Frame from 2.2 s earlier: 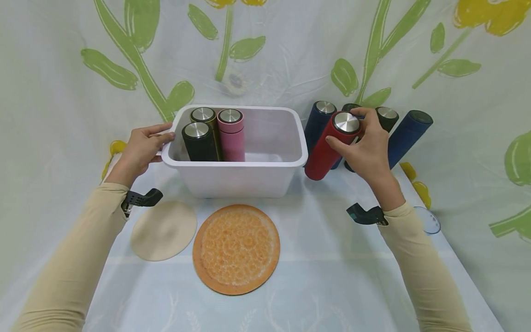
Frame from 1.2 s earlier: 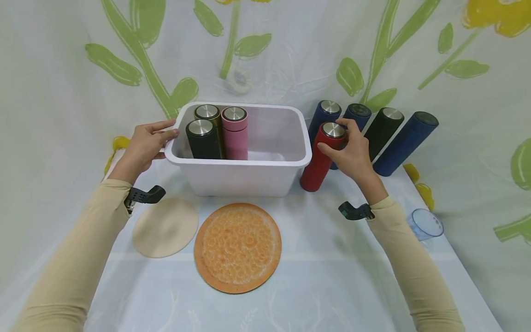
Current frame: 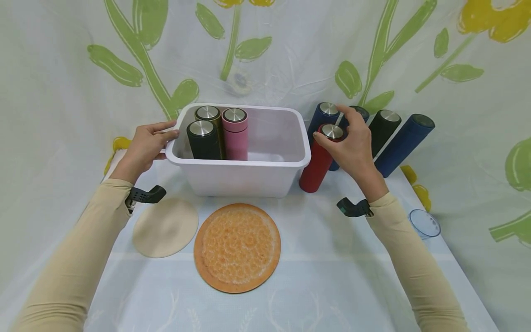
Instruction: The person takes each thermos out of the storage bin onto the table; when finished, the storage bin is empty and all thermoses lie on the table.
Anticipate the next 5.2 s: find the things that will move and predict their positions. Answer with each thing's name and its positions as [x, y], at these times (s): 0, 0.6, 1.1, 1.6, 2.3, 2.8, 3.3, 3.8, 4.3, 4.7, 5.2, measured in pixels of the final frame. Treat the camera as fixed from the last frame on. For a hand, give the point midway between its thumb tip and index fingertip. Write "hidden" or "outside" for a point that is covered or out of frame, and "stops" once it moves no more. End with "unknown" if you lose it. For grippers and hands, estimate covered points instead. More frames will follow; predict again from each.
pink thermos: [236, 137] [236, 137] [236, 137] [236, 137] [236, 137] [235, 138] [234, 139] [236, 141] [243, 135] [250, 130] [260, 130]
right hand: [325, 120] [296, 120] [274, 124] [257, 123] [241, 121] [231, 117] [226, 117] [227, 126] [236, 119] [245, 117] [259, 121]

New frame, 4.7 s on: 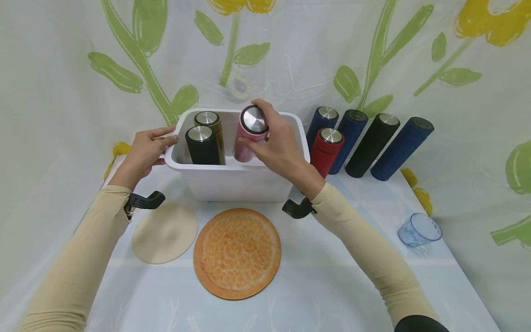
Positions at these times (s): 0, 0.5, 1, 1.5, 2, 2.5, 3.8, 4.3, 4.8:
pink thermos: [249, 135] [259, 134] [274, 137] [298, 144] [326, 154] [360, 166] [385, 179] [377, 173] [363, 172]
right hand: [244, 122] [257, 125] [277, 133] [310, 143] [349, 156] [384, 173] [403, 180] [391, 169] [372, 162]

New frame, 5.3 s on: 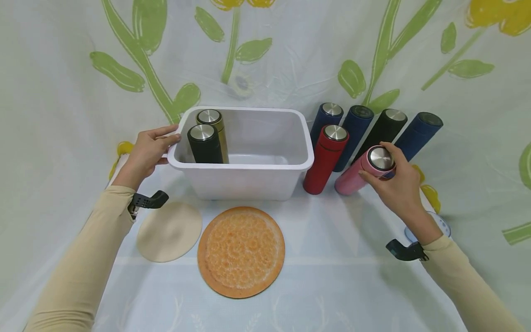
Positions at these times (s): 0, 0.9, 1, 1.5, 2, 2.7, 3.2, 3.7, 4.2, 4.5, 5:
pink thermos: [362, 172] [356, 163] stops
right hand: [371, 158] [366, 138] [366, 138] [372, 136] [384, 128] [371, 122] [344, 121] [326, 118] [285, 132] [269, 138] [243, 144]

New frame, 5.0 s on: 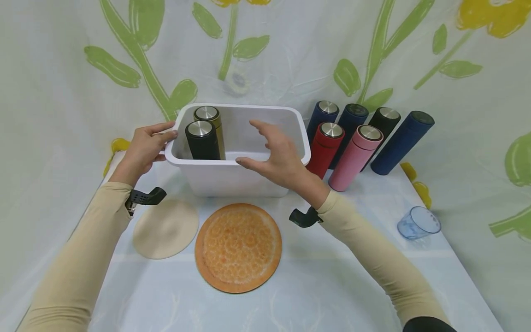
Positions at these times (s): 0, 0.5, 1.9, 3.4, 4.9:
black thermos with steel cap: [202, 144] [202, 144] [201, 142] [214, 144] [273, 134]
right hand: [241, 141] [221, 139] [192, 131] [208, 138] [279, 125]

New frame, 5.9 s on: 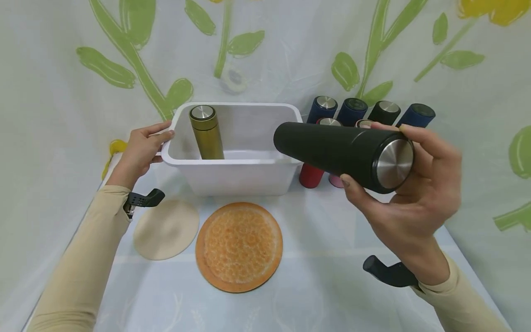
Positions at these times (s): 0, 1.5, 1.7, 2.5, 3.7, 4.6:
black thermos with steel cap: [340, 152] hidden [444, 176] [449, 163] [407, 158] [392, 156]

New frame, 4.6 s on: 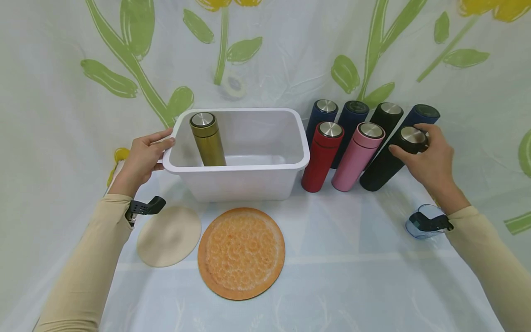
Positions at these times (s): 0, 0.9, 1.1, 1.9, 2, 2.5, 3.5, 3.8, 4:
right hand: [406, 134] [412, 131] [416, 133] [417, 143] [415, 145] [399, 151] [337, 165] [315, 169] [305, 169]

